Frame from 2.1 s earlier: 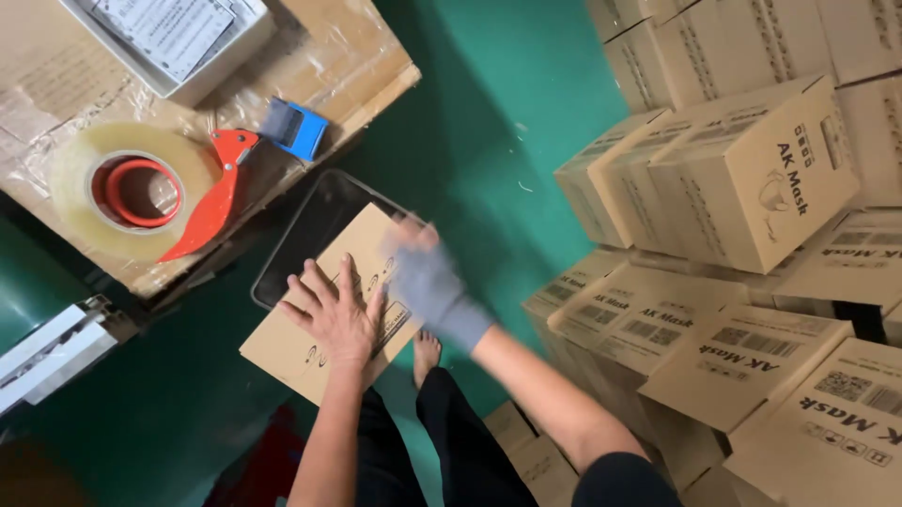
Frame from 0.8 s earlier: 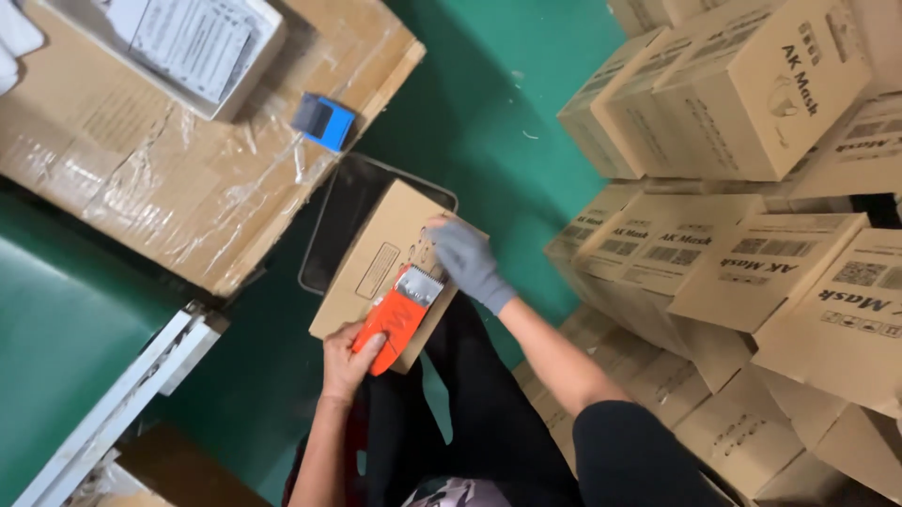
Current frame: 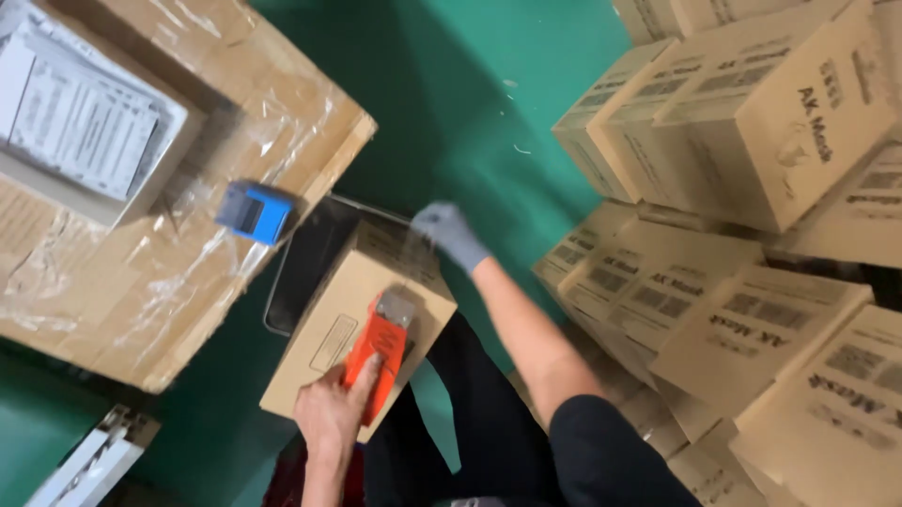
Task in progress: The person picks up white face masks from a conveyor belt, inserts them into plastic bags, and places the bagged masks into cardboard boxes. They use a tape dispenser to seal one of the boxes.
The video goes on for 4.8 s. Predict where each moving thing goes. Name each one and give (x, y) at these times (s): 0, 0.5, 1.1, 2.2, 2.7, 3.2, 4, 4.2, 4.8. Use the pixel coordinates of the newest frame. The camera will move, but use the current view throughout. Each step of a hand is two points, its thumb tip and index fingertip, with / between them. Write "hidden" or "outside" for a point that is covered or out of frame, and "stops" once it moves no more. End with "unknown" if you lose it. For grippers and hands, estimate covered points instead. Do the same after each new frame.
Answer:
AK Mask cardboard box: (355, 331) (347, 346) (340, 327) (339, 337) (351, 317) (351, 317) (392, 383) outside hidden
orange tape dispenser with clear tape roll: (378, 352) (366, 363) (373, 331) (296, 406) (244, 450) (61, 266) outside stops
blue self-inking stamp: (255, 211) (255, 211) (255, 211) (255, 211) (242, 193) (326, 235) (204, 182) stops
left hand: (375, 359)/(349, 380) (366, 376)/(338, 375) (411, 305)/(401, 323) (314, 382)/(310, 386) (244, 425)/(265, 447) (232, 250)/(157, 233) (296, 499)/(189, 425) outside unknown
right hand: (412, 224)/(412, 220) (401, 228)/(407, 218) (332, 304)/(326, 290) (299, 333)/(291, 308) (299, 207)/(314, 159) (339, 233)/(356, 194) (588, 304)/(551, 264) (755, 69)/(669, 4) outside

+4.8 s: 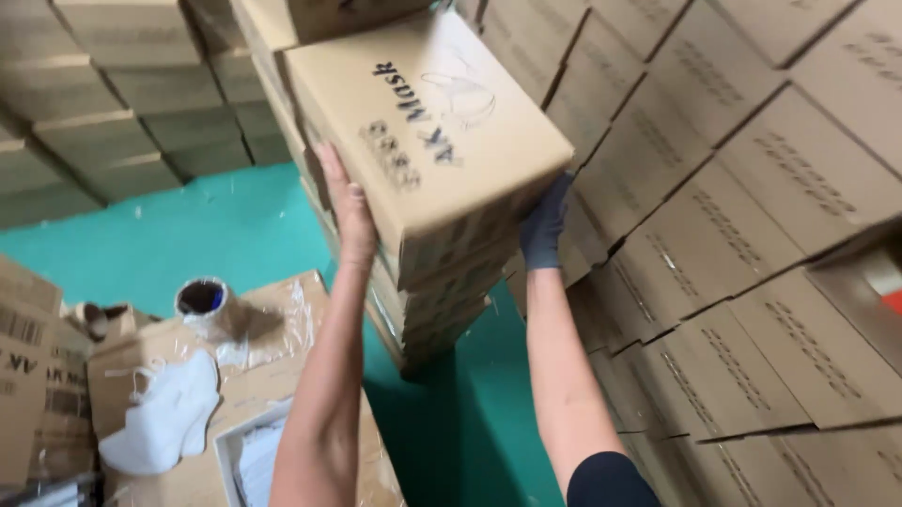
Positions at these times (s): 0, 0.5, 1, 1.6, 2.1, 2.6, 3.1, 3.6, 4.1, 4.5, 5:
AK Mask cardboard box: (427, 141) (588, 88) (588, 88) (588, 88) (588, 88) hidden hidden hidden hidden hidden hidden
left hand: (356, 195)/(321, 144) outside outside outside outside outside outside outside outside outside outside
right hand: (572, 183)/(565, 165) (278, 500)/(282, 474) outside/(236, 499) outside outside outside outside outside outside outside outside

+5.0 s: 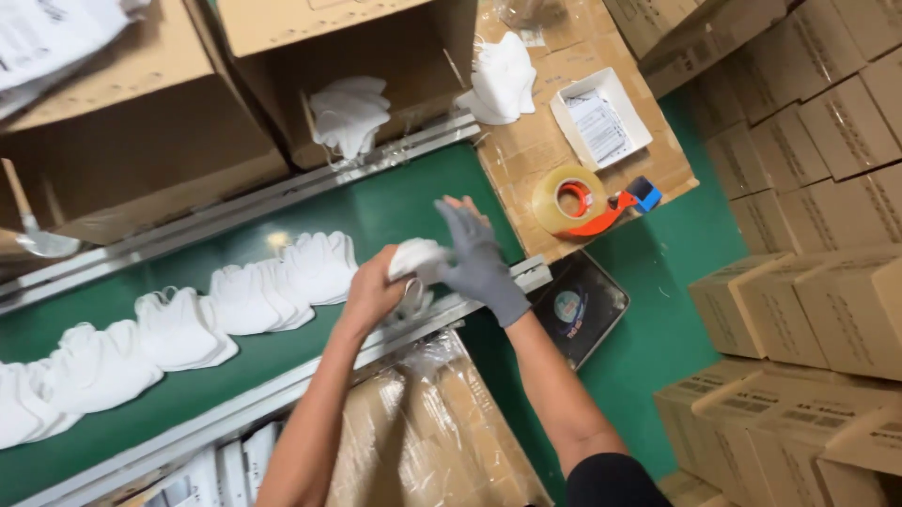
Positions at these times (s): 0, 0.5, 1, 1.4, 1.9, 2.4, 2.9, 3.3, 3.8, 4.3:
stack of white face masks: (417, 263) (455, 240) (379, 420) (349, 435) (336, 437) (259, 480) (256, 452) hidden hidden hidden
AK Mask plastic bag: outside outside outside (212, 496) (222, 500) outside (210, 404) (291, 414) (319, 447) (386, 417)
left hand: (419, 278)/(409, 249) (383, 349)/(350, 333) (227, 499)/(215, 500) (240, 476)/(240, 469) (230, 487)/(231, 483) outside (226, 506)/(203, 491) (283, 502)/(285, 487) (283, 454)/(279, 452) (326, 366)/(311, 351)
right hand: (430, 266)/(431, 218) (451, 292)/(450, 258) (390, 424)/(386, 383) (356, 440)/(355, 402) (336, 440)/(339, 403) (266, 472)/(268, 448) (276, 456)/(270, 430) (313, 445)/(302, 428) (303, 453)/(322, 441) (448, 227)/(470, 226)

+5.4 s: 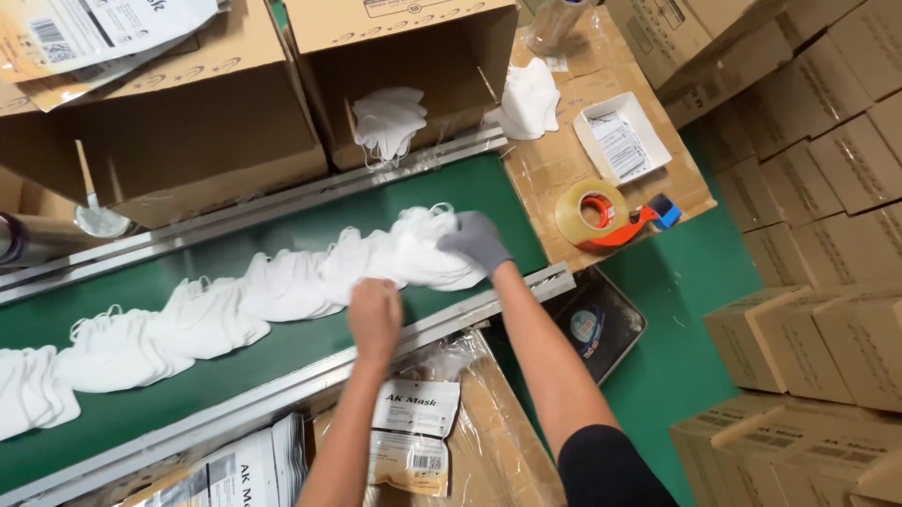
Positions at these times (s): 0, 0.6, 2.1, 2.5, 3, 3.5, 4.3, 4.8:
stack of white face masks: (430, 249) (520, 230) (399, 344) (338, 409) (256, 485) (315, 476) hidden hidden
AK Mask plastic bag: (218, 479) (218, 479) (218, 479) outside (239, 484) (262, 413) (305, 442) (317, 444)
left hand: (402, 288)/(398, 291) (403, 269)/(399, 266) (281, 466)/(281, 455) (241, 505)/(230, 502) outside/(229, 506) outside outside/(249, 504) outside
right hand: (440, 247)/(446, 237) (524, 233)/(530, 214) (409, 337)/(412, 309) (345, 410)/(351, 373) (268, 483)/(262, 473) (302, 465)/(312, 439) outside outside

